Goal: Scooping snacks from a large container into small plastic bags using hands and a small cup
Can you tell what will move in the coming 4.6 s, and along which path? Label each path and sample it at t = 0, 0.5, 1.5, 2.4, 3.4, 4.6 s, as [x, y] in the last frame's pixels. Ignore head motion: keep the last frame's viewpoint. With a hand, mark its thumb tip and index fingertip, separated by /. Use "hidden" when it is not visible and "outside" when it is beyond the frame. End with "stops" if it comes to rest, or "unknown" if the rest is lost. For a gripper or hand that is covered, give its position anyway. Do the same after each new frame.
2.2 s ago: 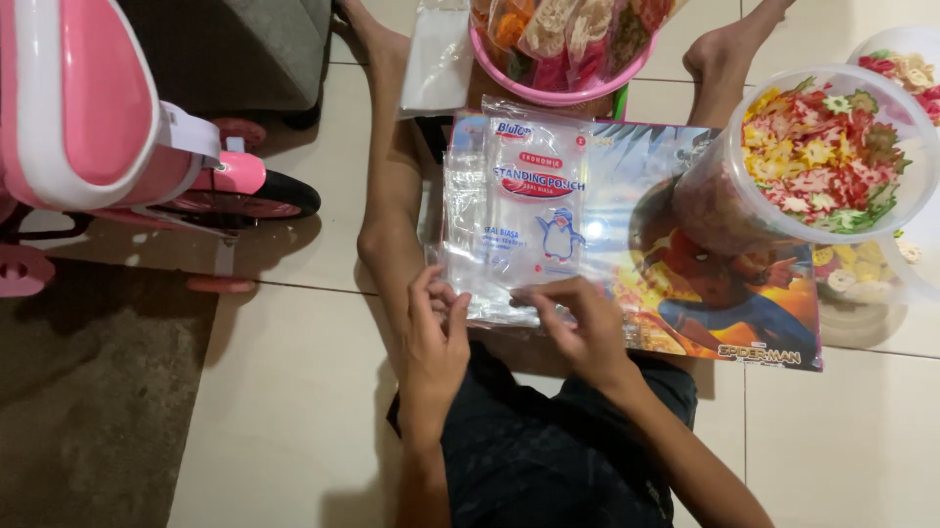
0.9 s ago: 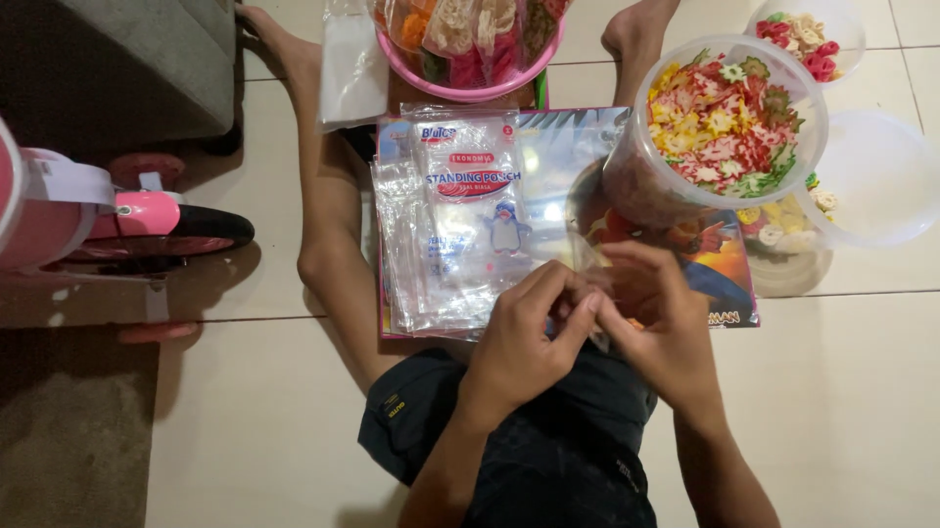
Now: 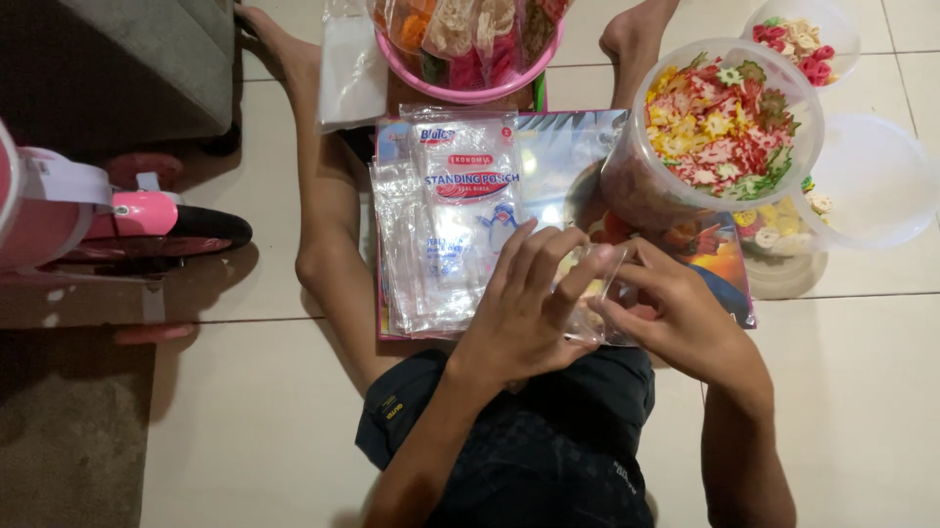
small clear plastic pouch: [596, 293] [595, 275] [595, 269] [608, 275] [599, 274] [579, 250]
left hand: [604, 331]/[604, 254] [618, 317]/[586, 217] [633, 317]/[575, 212] [659, 322]/[576, 213] [634, 288]/[560, 215] [603, 289]/[565, 193]
right hand: [592, 302]/[590, 279] [709, 217]/[707, 191] [753, 145]/[753, 126] [668, 261]/[668, 228] [630, 251]/[623, 223] [735, 93]/[748, 80]

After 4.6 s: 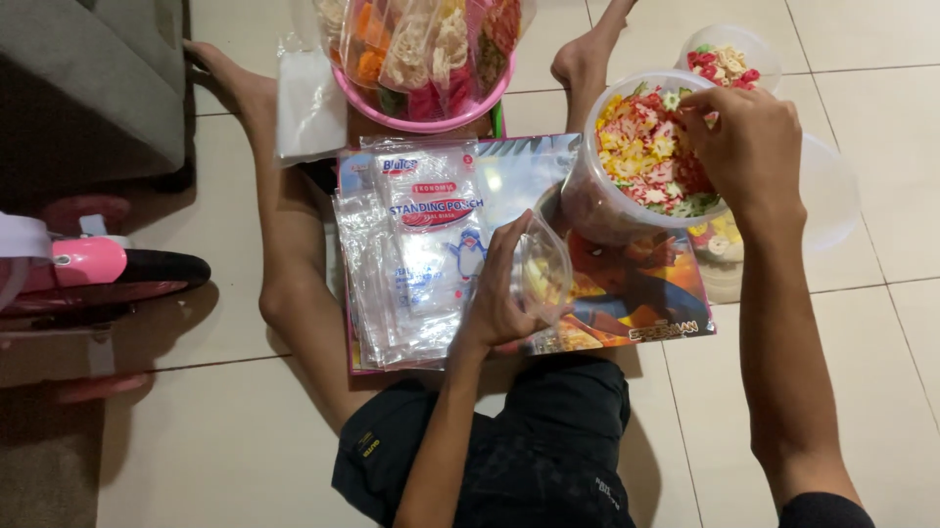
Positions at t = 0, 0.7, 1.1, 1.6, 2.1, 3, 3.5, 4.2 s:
left hand: [570, 309]/[526, 218] [579, 322]/[508, 214] [607, 305]/[508, 222] [603, 296]/[506, 226] [609, 301]/[516, 226] [594, 302]/[505, 218] [599, 304]/[511, 223] [601, 300]/[510, 219]
right hand: [675, 118]/[685, 106] [649, 186]/[676, 154] [570, 258]/[562, 223] [574, 272]/[545, 243] [693, 117]/[696, 102] [601, 244]/[584, 235] [620, 230]/[607, 215] [644, 109]/[648, 100]

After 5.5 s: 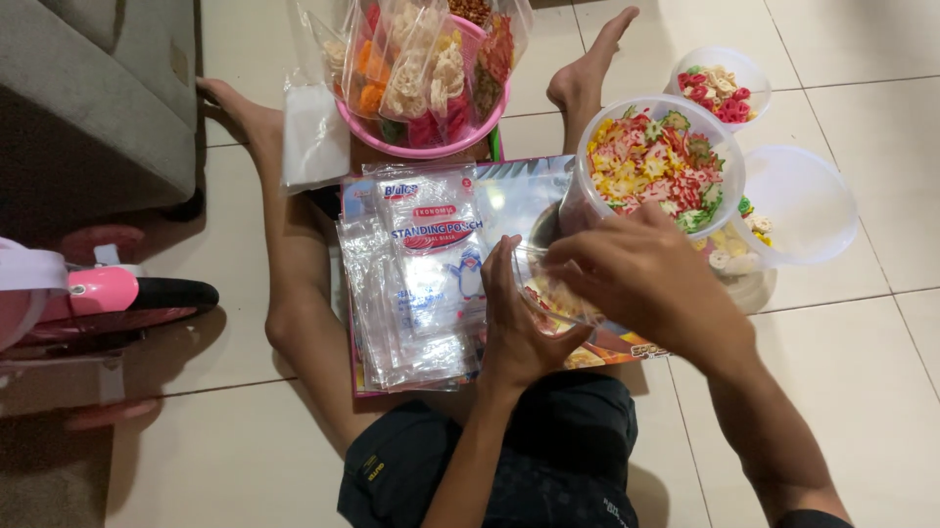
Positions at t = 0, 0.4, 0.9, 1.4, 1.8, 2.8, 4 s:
right hand: [550, 280]/[552, 262] [674, 133]/[672, 117] [630, 157]/[624, 136] [592, 257]/[581, 234] [548, 267]/[542, 262] [626, 150]/[628, 128] [527, 262]/[535, 250]

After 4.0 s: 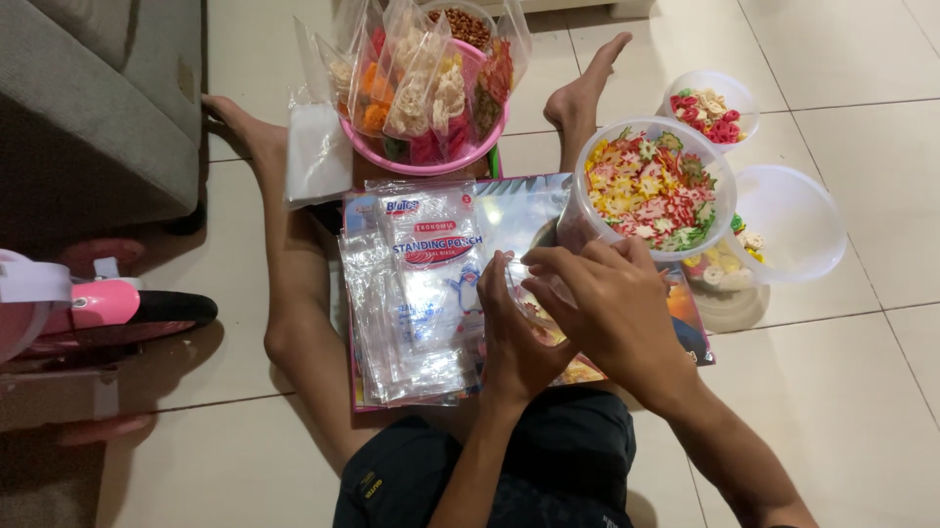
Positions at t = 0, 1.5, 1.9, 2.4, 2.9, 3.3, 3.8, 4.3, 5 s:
left hand: [586, 319]/[500, 263] [592, 330]/[501, 260] [595, 324]/[509, 266] [604, 333]/[507, 264] [601, 331]/[506, 263] [597, 332]/[502, 263] [592, 322]/[499, 266] stops
right hand: [527, 278]/[534, 266] [595, 275]/[584, 262] [566, 316]/[570, 309] [632, 207]/[633, 196] [633, 151]/[631, 136] [640, 148]/[647, 149] [539, 281]/[546, 285] [567, 268]/[568, 260] [629, 143]/[631, 133]

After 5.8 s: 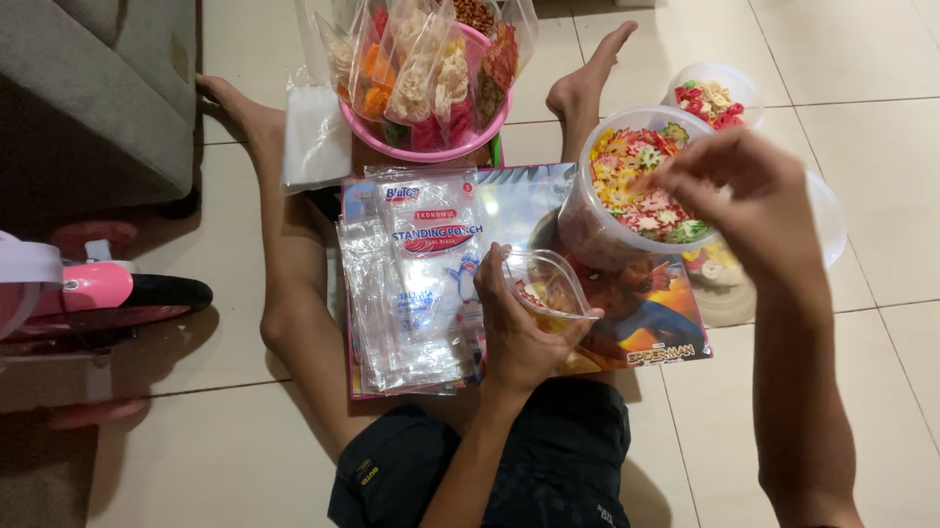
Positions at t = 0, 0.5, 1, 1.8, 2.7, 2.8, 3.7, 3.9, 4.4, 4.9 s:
small clear plastic pouch: [545, 289] [543, 294] [549, 293] [545, 291] [542, 290] [542, 290] [530, 296] [526, 296] [540, 288] [539, 289]
left hand: [598, 316]/[496, 251] [592, 313]/[501, 254] [599, 323]/[500, 253] [599, 316]/[498, 251] [595, 315]/[493, 252] [593, 316]/[495, 252] [579, 308]/[492, 255] [567, 303]/[490, 256] [592, 312]/[489, 250] [592, 311]/[492, 250]
right hand: [654, 181]/[677, 172] [567, 296]/[561, 283] [587, 289]/[588, 267] [637, 152]/[639, 134] [657, 146]/[649, 134] [657, 145]/[649, 128] [521, 261]/[533, 262] [520, 273]/[520, 263] [663, 138]/[664, 127] [670, 120]/[678, 112]

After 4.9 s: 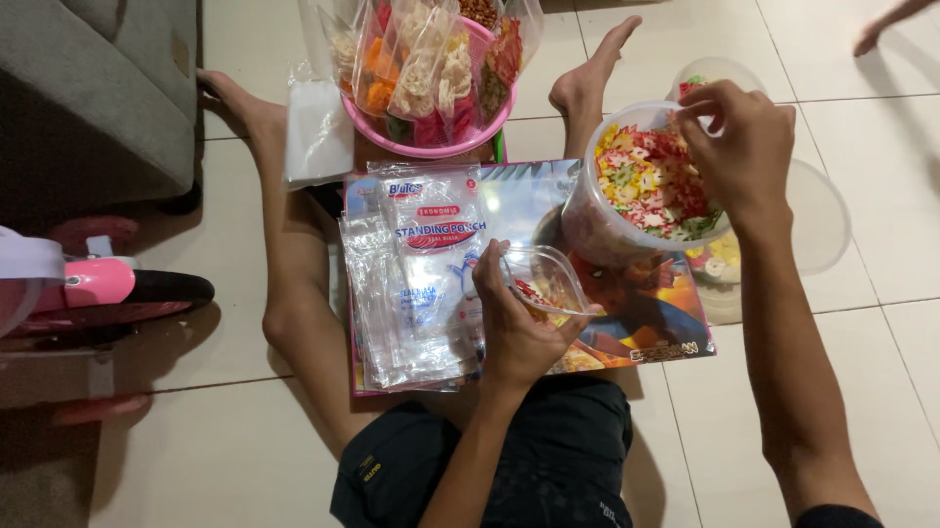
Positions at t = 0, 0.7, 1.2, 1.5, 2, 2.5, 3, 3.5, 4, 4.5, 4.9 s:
red flower-shaped cracker: hidden hidden hidden hidden hidden [653, 135] [660, 158] [531, 279] [516, 261] hidden hidden
right hand: [677, 115]/[685, 107] [554, 280]/[557, 265] [570, 297]/[549, 276] [655, 216]/[657, 207] [633, 144]/[639, 127] [659, 143]/[675, 119] [674, 157]/[690, 151] [548, 274]/[548, 274] [531, 266]/[545, 274] [647, 199]/[651, 194] [665, 168]/[679, 155]

